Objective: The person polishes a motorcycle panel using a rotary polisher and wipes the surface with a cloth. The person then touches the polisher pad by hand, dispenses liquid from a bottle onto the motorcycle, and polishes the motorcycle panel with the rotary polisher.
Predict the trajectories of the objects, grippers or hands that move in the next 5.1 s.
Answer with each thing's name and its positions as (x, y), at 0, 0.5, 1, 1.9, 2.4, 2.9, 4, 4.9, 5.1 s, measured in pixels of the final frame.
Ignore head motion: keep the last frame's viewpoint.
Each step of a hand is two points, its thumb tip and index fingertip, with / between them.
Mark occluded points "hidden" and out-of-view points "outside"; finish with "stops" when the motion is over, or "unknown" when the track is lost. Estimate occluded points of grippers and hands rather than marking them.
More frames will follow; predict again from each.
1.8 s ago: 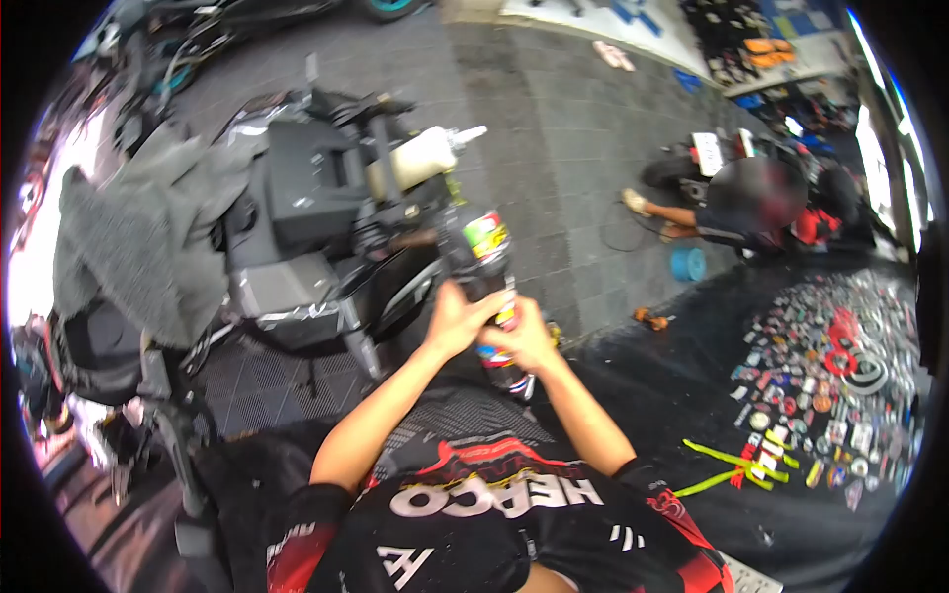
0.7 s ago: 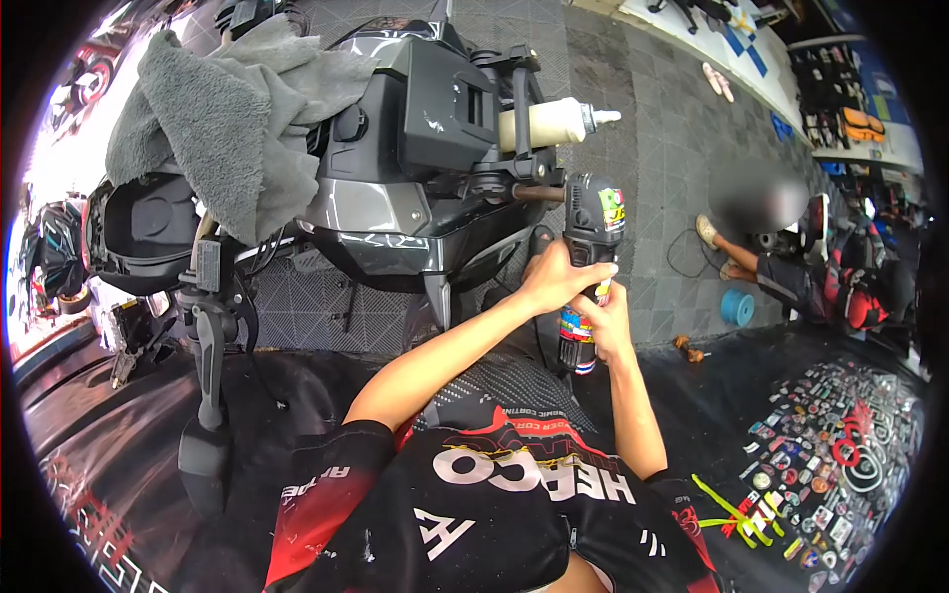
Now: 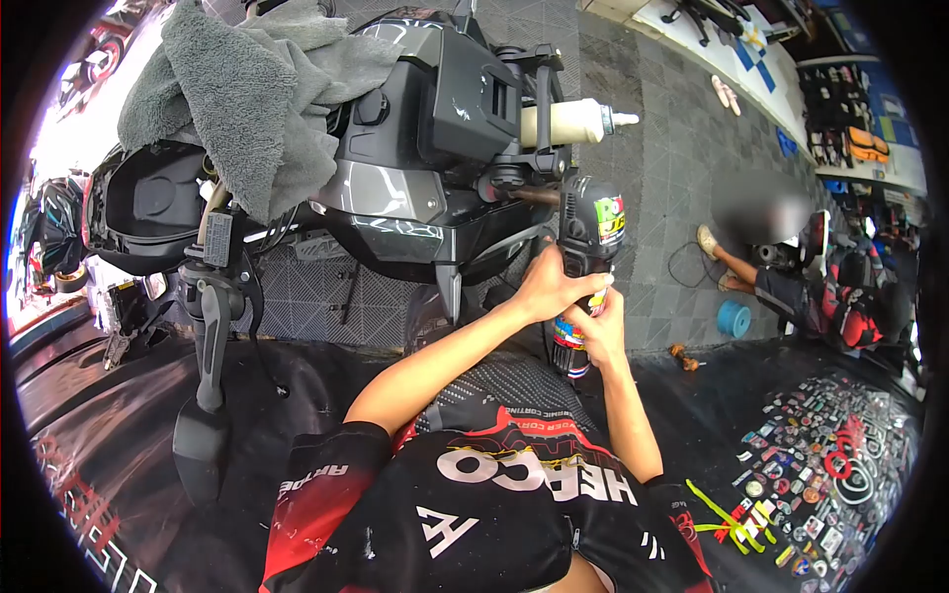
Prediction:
rotary polisher with stickers: (590, 242) (592, 244) (583, 241) (598, 247) (586, 248) (579, 256) (518, 432) (462, 430) (476, 428)
fluffy grey microfiber cloth: (230, 107) (230, 107) (230, 107) (230, 107) (230, 107) (230, 107) (230, 107) (582, 242) (529, 222)
left hand: (602, 285)/(598, 259) (600, 283)/(593, 256) (600, 281)/(595, 254) (613, 289)/(610, 267) (599, 293)/(597, 266) (595, 306)/(592, 277) (535, 443)/(526, 380) (485, 400)/(453, 372) (492, 395)/(469, 370)
right hand: (564, 305)/(570, 292) (561, 304)/(568, 293) (558, 307)/(564, 292) (574, 314)/(580, 300) (563, 320)/(571, 302) (556, 333)/(566, 309) (360, 154)/(363, 148) (524, 237)/(526, 219) (459, 246)/(452, 220)

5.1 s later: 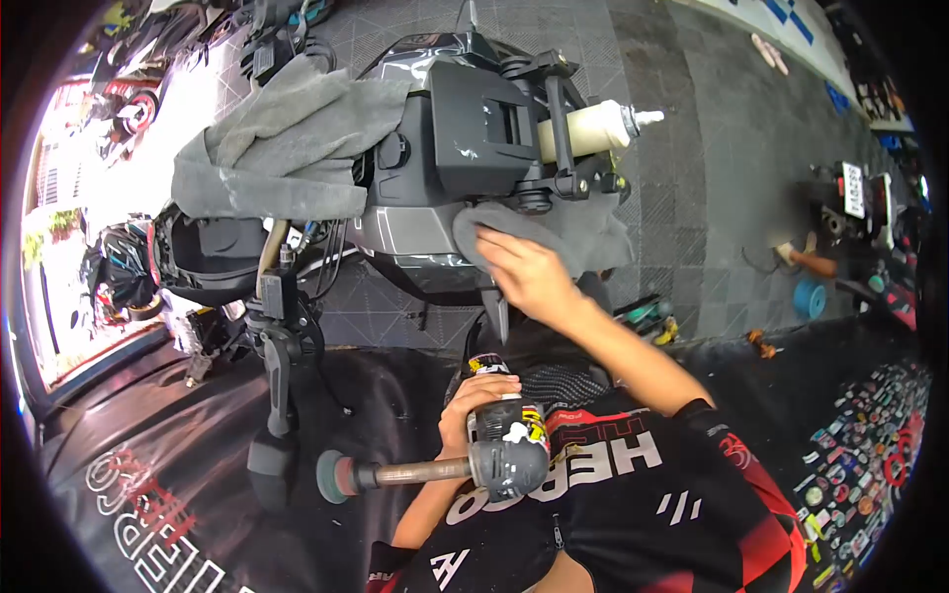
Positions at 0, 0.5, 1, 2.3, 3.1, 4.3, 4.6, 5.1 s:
rotary polisher with stickers: (504, 448) (488, 446) (495, 435) (515, 454) (701, 402) (505, 483) (499, 488) (488, 476)
fluffy grey microfiber cloth: (564, 237) (599, 205) (544, 233) (586, 226) (628, 273) (714, 307) (565, 252) (572, 258)
left hand: (522, 417)/(497, 397) (512, 414)/(484, 395) (533, 406)/(497, 382) (563, 425)/(516, 408) (721, 391)/(684, 370) (538, 491)/(507, 453) (533, 491)/(500, 460) (517, 481)/(488, 450)
right hand: (493, 272)/(483, 248) (547, 235)/(536, 219) (488, 278)/(479, 255) (605, 249)/(603, 223) (682, 267)/(649, 258) (746, 298)/(747, 275) (531, 267)/(527, 231) (556, 243)/(551, 209)

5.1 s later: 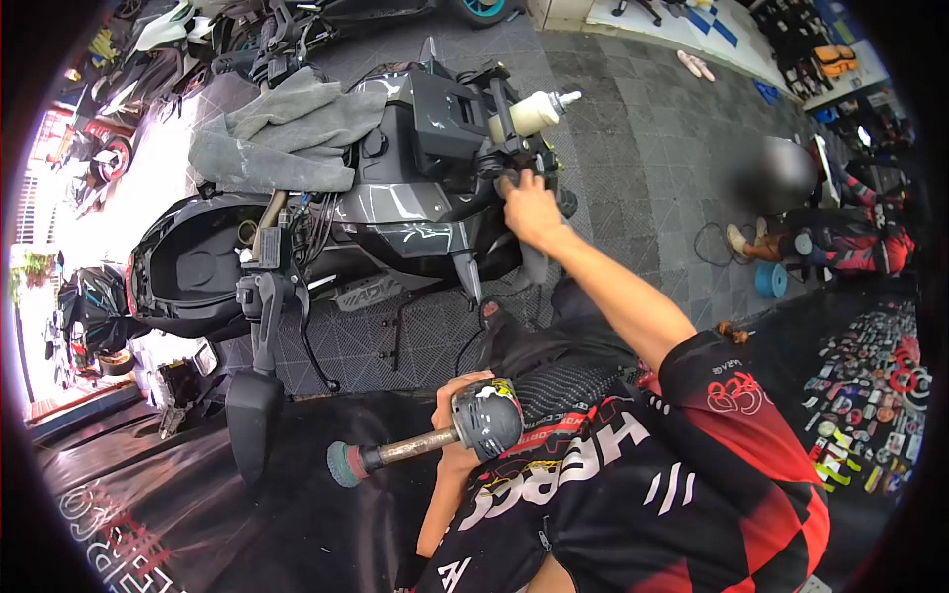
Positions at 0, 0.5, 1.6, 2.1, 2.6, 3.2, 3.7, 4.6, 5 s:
rotary polisher with stickers: (482, 418) (486, 421) (517, 418) (639, 273) (684, 207) (589, 205) (574, 204) (565, 202) (566, 201)
fluffy grey microfiber cloth: (531, 245) (537, 235) (281, 134) (293, 165) stops
left hand: (513, 422)/(477, 386) (519, 423)/(480, 385) (541, 423)/(508, 382) (680, 319)/(650, 260) (712, 233)/(686, 213) (616, 228)/(609, 218) (594, 231)/(592, 221) (584, 231)/(585, 219) (584, 231)/(585, 219)
right hand: (514, 208)/(505, 182) (492, 214)/(482, 187) outside (655, 324)/(637, 267) (686, 269)/(678, 243) (581, 269)/(587, 251) (560, 271)/(573, 256) stops

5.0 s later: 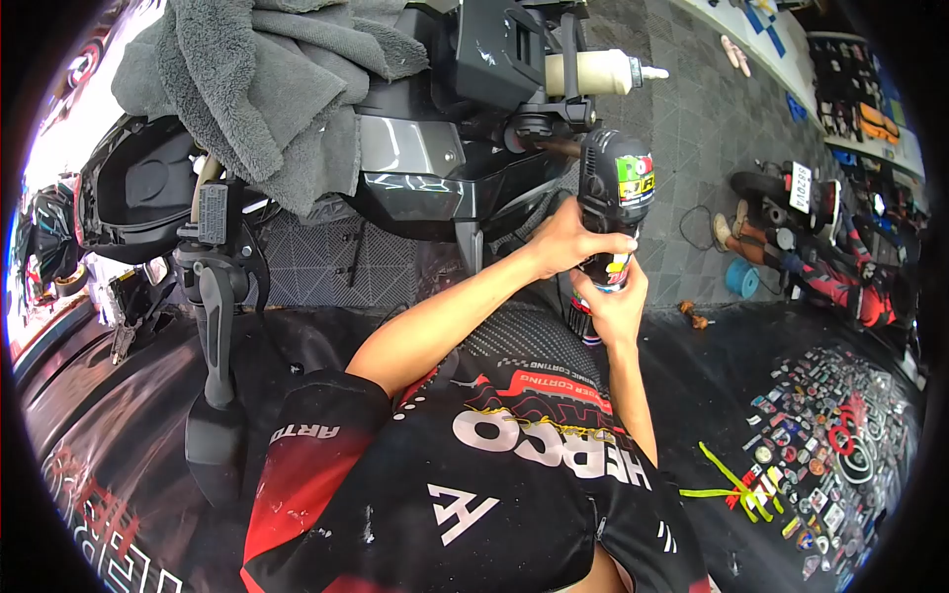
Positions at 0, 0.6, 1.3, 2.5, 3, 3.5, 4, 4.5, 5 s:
left hand: (630, 247)/(630, 226) (630, 242)/(633, 217) (634, 243)/(633, 225) (640, 236)/(639, 217) (636, 241)/(636, 217) (635, 245)/(632, 223) (642, 239)/(635, 218) (645, 235)/(639, 218) (646, 231)/(639, 217)
right hand: (577, 271)/(593, 253) (579, 265)/(597, 249) (579, 268)/(596, 252) (590, 262)/(604, 244) (588, 269)/(602, 250) (586, 274)/(597, 251) (591, 271)/(602, 253) (593, 266)/(604, 252) (600, 267)/(604, 252)

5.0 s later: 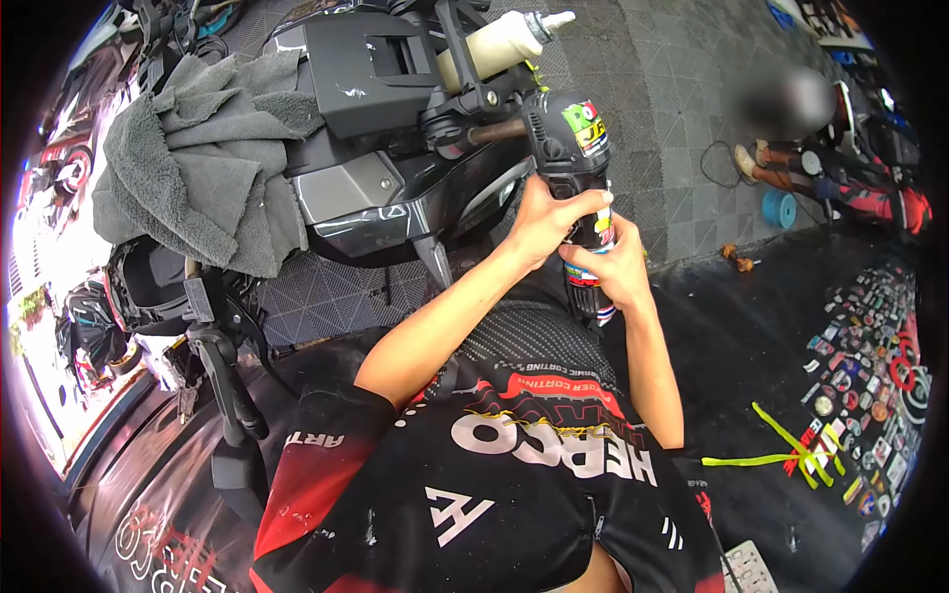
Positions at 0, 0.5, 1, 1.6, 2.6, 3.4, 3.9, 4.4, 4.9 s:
rotary polisher with stickers: (569, 154) (569, 153) (568, 154) (640, 216) (721, 269) (751, 270) (745, 270) (749, 259) (750, 262)
fluffy grey microfiber cloth: (200, 172) (200, 172) (200, 172) (200, 172) (200, 172) (357, 438) (338, 281) (318, 299) (348, 283)
left hand: (604, 198)/(597, 182) (602, 194)/(596, 184) (599, 193)/(597, 184) (655, 277)/(656, 229) (427, 238)/(415, 201) (196, 404)/(165, 386) (379, 298)/(359, 280) (334, 303)/(307, 281) (378, 263)/(349, 232)
right hand: (565, 250)/(572, 230) (564, 249)/(573, 229) (568, 249)/(572, 229) (602, 299)/(618, 265) (665, 326)/(660, 271) (705, 298)/(706, 262) (704, 299)/(700, 263) stops

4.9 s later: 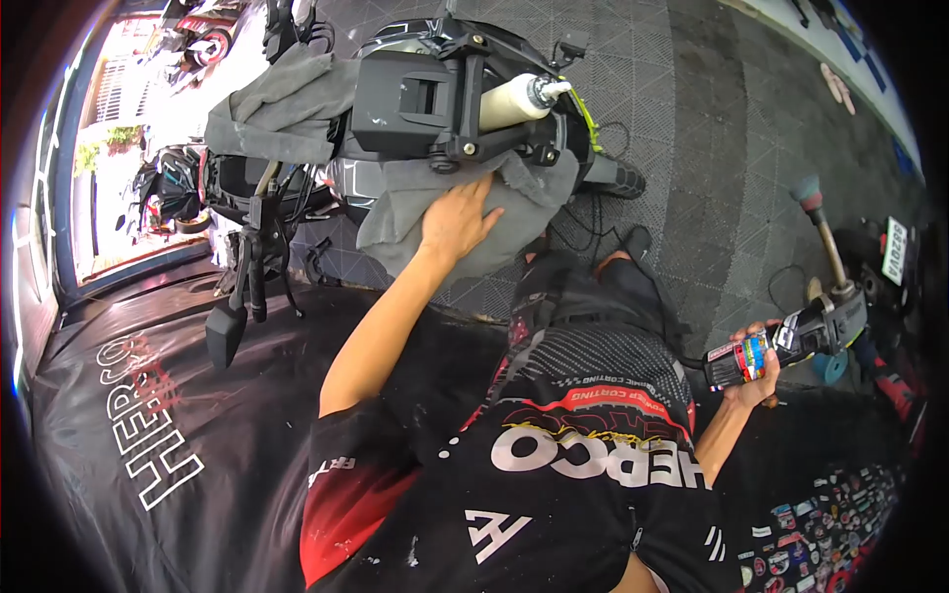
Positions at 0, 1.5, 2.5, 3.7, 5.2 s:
rotary polisher with stickers: (814, 328) (796, 327) (833, 328) (841, 304) (622, 258)
fluffy grey microfiber cloth: (467, 215) (426, 232) (284, 146) stops
left hand: (499, 212)/(483, 176) (377, 233)/(380, 218) (722, 375)/(711, 329) (844, 373)/(838, 317) (662, 325)/(646, 265)
right hand: (769, 353)/(770, 319) (737, 360)/(746, 320) (781, 376)/(794, 333) (810, 360)/(816, 316) (640, 326)/(643, 290)

